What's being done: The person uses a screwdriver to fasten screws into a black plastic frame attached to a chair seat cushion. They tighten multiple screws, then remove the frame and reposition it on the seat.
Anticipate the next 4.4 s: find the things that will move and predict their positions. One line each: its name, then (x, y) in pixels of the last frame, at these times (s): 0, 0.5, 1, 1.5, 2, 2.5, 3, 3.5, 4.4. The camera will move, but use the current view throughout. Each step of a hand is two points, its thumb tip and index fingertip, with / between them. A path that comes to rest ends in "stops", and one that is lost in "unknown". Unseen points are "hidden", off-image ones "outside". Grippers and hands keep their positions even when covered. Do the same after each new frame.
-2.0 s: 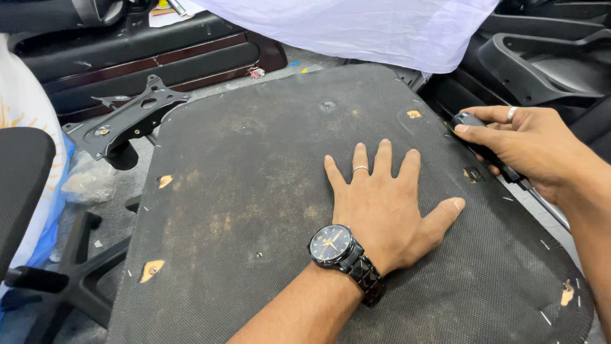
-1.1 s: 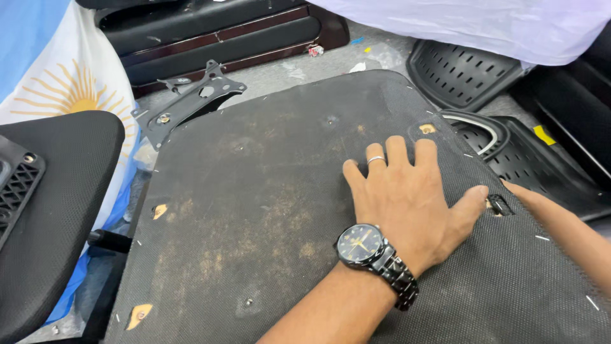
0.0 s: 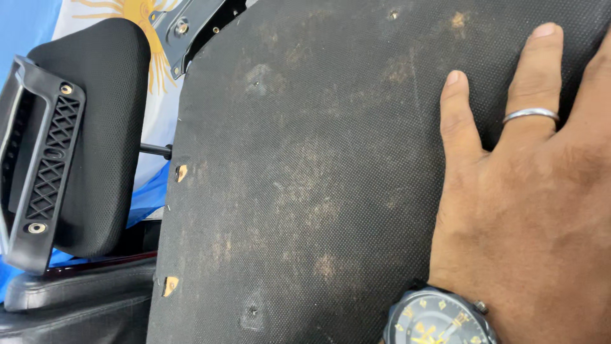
right hand: (502, 174)/(512, 154) (588, 145)/(604, 109) outside unknown

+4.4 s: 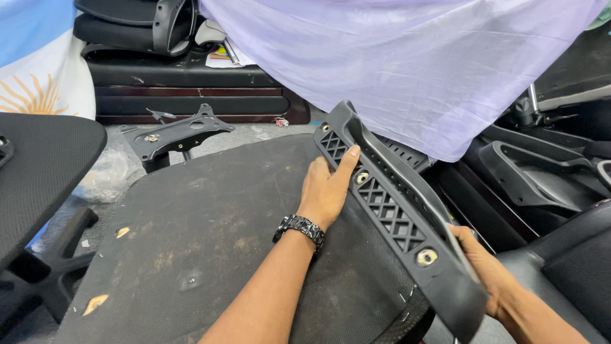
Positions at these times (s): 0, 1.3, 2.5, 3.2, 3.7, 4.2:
black-handled screwdriver: hidden (453, 268) hidden (441, 259) (455, 262) (459, 269)
black plastic armrest frame: (396, 210) (386, 230) (385, 222) (388, 229) (387, 220) (383, 218)
left hand: (356, 150)/(342, 177) (379, 193)/(331, 180) (374, 183)/(317, 165) (382, 189)/(325, 165) (373, 184)/(334, 161) (371, 180)/(333, 159)
right hand: (447, 234)/(431, 247) (415, 222)/(410, 238) (381, 197)/(376, 209) (409, 212)/(409, 227) (423, 296)/(414, 239) (425, 305)/(418, 240)

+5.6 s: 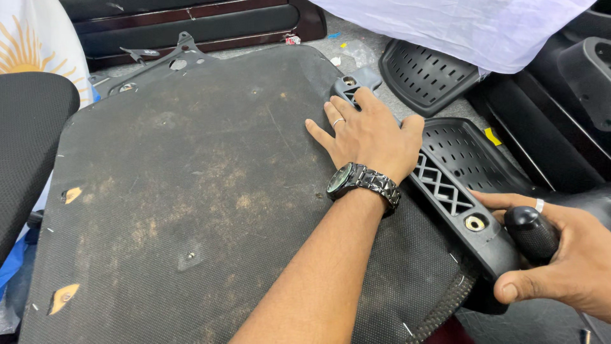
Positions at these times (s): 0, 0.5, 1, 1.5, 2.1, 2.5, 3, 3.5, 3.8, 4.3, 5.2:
black-handled screwdriver: (537, 239) (541, 242) (555, 251) (557, 253) (566, 259) (564, 258) (566, 259) (563, 241) (478, 172) (439, 151) (464, 144)
black plastic armrest frame: (429, 174) (431, 174) (429, 169) (429, 171) (436, 173) (430, 173) (431, 173) (431, 175) (435, 180) (430, 180) (449, 173)
left hand: (409, 119)/(358, 98) (413, 118)/(353, 92) (387, 110)/(338, 82) (377, 112)/(357, 84) (388, 118)/(360, 79) (389, 113)/(355, 91) (388, 114)/(356, 92) (383, 122)/(345, 83) (386, 128)/(348, 89) (381, 133)/(346, 96) outside
right hand: (492, 288)/(475, 207) (498, 290)/(479, 207) (509, 300)/(490, 217) (512, 301)/(487, 213) (513, 301)/(492, 213) (520, 304)/(488, 212) (519, 305)/(489, 214) (509, 256)/(479, 201) (437, 157)/(438, 181) (413, 163)/(409, 180) (434, 158)/(432, 181)

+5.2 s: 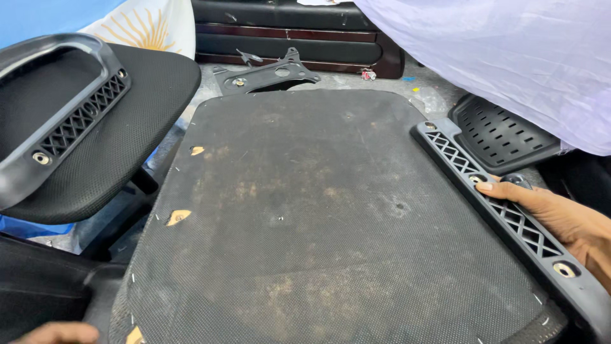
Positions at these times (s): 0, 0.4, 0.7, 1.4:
small metal screw: hidden hidden (36, 250) (468, 141)
left hand: outside/(23, 239) (63, 291)/(57, 296) (48, 239)/(30, 240) (474, 150)/(460, 139)

